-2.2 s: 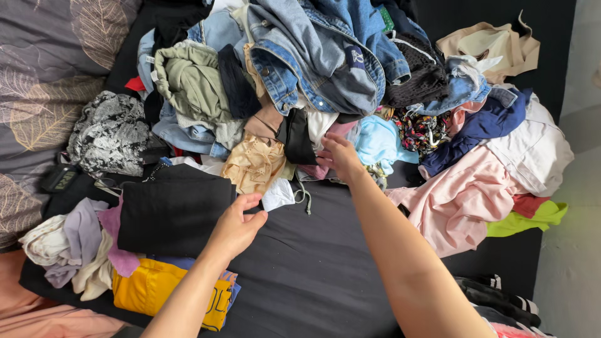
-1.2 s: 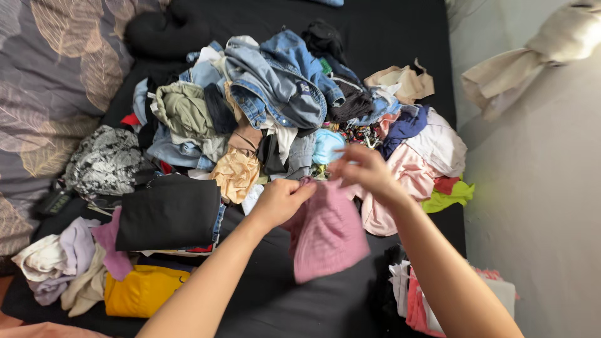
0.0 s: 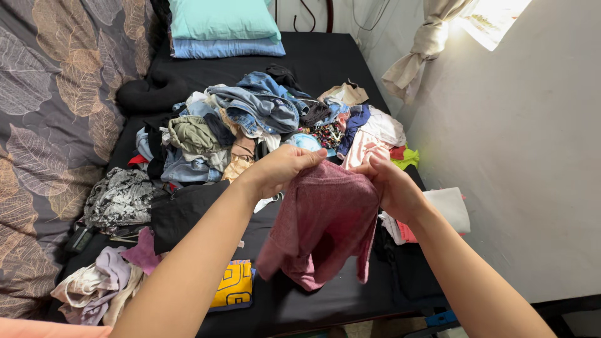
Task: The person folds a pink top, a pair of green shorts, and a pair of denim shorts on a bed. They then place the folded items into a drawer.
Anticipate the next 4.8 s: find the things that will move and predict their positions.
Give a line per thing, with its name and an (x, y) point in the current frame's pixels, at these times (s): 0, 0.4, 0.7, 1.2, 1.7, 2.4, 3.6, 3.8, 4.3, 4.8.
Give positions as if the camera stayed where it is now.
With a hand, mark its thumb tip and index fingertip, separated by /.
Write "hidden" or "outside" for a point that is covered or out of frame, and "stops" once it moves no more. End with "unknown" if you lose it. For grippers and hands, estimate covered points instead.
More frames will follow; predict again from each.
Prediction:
pink ribbed top: (321, 221) (326, 219) (339, 216) (314, 206) (355, 94) (305, 235) (310, 229) (322, 136) (327, 234) (332, 162)
left hand: (324, 152)/(328, 170) (339, 169)/(335, 174) (326, 211)/(324, 197) (305, 174)/(296, 152) (299, 31)/(280, 20) (276, 235)/(272, 232) (276, 205)/(278, 201) (271, 117)/(274, 96) (285, 263)/(293, 262) (254, 141)/(267, 127)
right hand: (368, 167)/(354, 175) (379, 169)/(374, 176) (388, 147)/(378, 149) (368, 187)/(363, 187) (491, 10)/(491, 6) (362, 217)/(361, 218) (353, 189)/(352, 194) (390, 100)/(390, 82) (388, 251)/(385, 251) (410, 116)/(396, 111)

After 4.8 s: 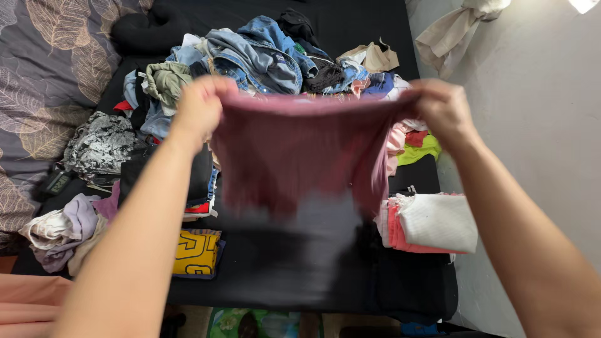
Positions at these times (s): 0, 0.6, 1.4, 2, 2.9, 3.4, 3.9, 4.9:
pink ribbed top: (302, 150) (281, 209) (263, 161) (264, 243) (279, 266) (276, 101) (288, 126) (332, 144)
left hand: (215, 107)/(233, 92) (224, 267)/(230, 273) (174, 103)/(191, 55) (207, 156)/(225, 147) (215, 242)/(207, 240) (194, 31)/(198, 13) (226, 211)/(229, 186) (225, 85)/(223, 62)
right hand: (420, 105)/(403, 96) (344, 245)/(338, 244) (481, 212)/(419, 201) (357, 181)/(348, 179) (353, 247)/(343, 250) (436, 40)/(431, 27) (329, 213)/(327, 212) (468, 96)/(461, 90)

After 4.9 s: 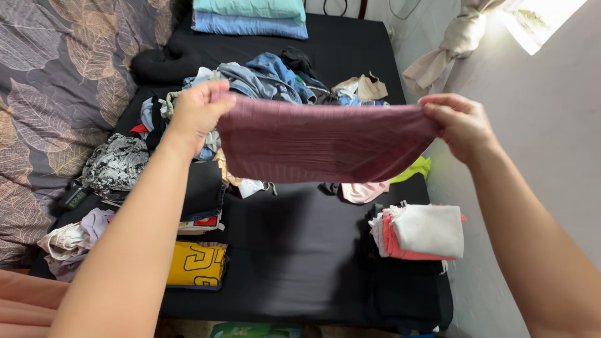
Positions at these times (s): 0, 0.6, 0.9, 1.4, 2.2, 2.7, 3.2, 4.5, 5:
pink ribbed top: (319, 143) (304, 168) (288, 187) (301, 163) (297, 168) (295, 164) (301, 201) (287, 165) (311, 167)
left hand: (234, 97)/(232, 80) (223, 91)/(222, 81) (222, 120)/(211, 95) (220, 104)/(223, 89) (213, 113)/(210, 93) (221, 104)/(229, 107) (283, 161)/(290, 162) (265, 114)/(268, 110) (271, 115)/(266, 94)
right hand: (428, 105)/(423, 101) (425, 109)/(424, 100) (399, 135)/(397, 120) (401, 144)/(398, 127) (409, 128)/(403, 122) (404, 141)/(396, 138) (345, 132)/(354, 111) (335, 151)/(342, 148) (362, 132)/(373, 120)

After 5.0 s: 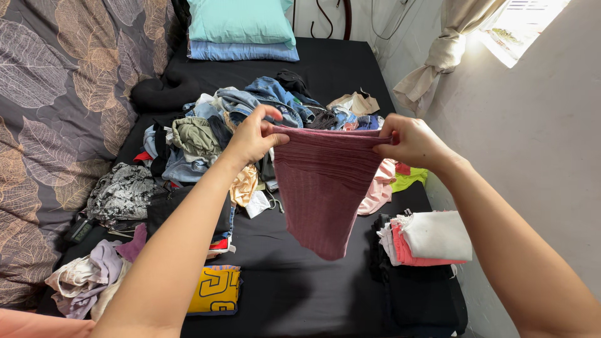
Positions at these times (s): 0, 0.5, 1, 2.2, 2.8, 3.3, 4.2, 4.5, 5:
pink ribbed top: (324, 186) (322, 164) (324, 176) (311, 266) (311, 266) (310, 261) (309, 264) (314, 264) (305, 225)
left hand: (287, 139)/(281, 120) (299, 118)/(294, 115) (284, 194)/(292, 185) (281, 257)/(278, 253) (296, 217)/(287, 214) (280, 214)/(273, 209) (294, 312)/(283, 311) (289, 308)/(281, 290) (264, 220)/(267, 223)
right hand: (375, 151)/(385, 139) (382, 123)/(380, 121) (373, 187)/(372, 185) (334, 244)/(335, 238) (330, 203)/(337, 201) (318, 204)/(320, 194) (341, 304)/(346, 304) (350, 293)/(347, 284) (351, 222)/(343, 223)

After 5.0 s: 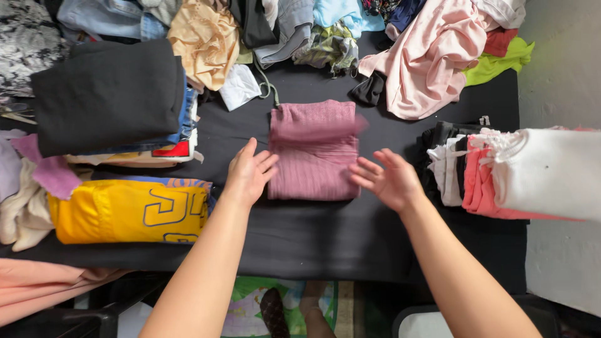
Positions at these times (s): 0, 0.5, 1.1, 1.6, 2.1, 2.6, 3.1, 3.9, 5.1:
pink ribbed top: (315, 152) (312, 149) (325, 171) (310, 222) (313, 195) (311, 208) (429, 273) (471, 250) (452, 285)
left hand: (252, 141)/(258, 143) (292, 174)/(264, 170) (314, 188)/(316, 191) (289, 248)/(254, 233) (278, 189)/(252, 186) (291, 193)/(278, 202) (393, 270)/(389, 258) (404, 256)/(392, 243) (232, 146)/(237, 141)
right hand: (388, 157)/(374, 156) (342, 172)/(352, 176) (373, 188)/(360, 204) (347, 243)/(360, 227) (342, 198)/(355, 191) (343, 202)/(350, 200) (475, 276)/(468, 266) (485, 264)/(494, 249) (392, 169)/(388, 164)

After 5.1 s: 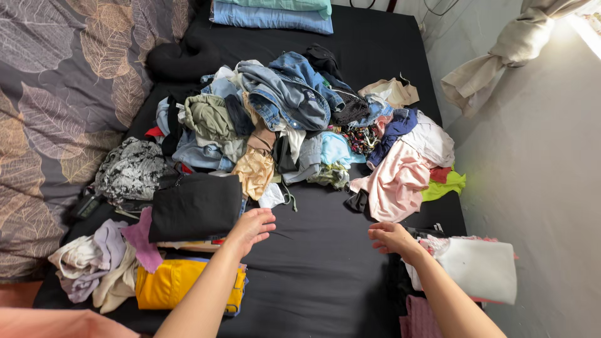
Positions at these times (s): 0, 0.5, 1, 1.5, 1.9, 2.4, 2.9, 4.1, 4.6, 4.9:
olive green shorts: (208, 116) (208, 116) (208, 116) (208, 116) (208, 116) (215, 119) (223, 112) (323, 226) (319, 215) (314, 223)
blue denim jacket: (285, 92) (285, 92) (285, 92) (293, 88) (313, 88) (334, 114) stops
left hand: (270, 214)/(272, 212) (278, 196)/(280, 197) (289, 178)/(286, 180) (271, 181)/(269, 184) (256, 174)/(258, 176) (213, 134)/(205, 130) (262, 119)/(267, 125) (319, 220)/(318, 214) (319, 222)/(307, 215) (298, 232)/(290, 231)
right hand: (371, 232)/(369, 230) (361, 196)/(358, 197) (333, 149)/(331, 148) (316, 121)/(316, 123) (369, 103)/(374, 108) (350, 164)/(349, 165) (294, 165)/(307, 150) (344, 213)/(342, 209) (354, 219)/(359, 212) (343, 206)/(346, 195)

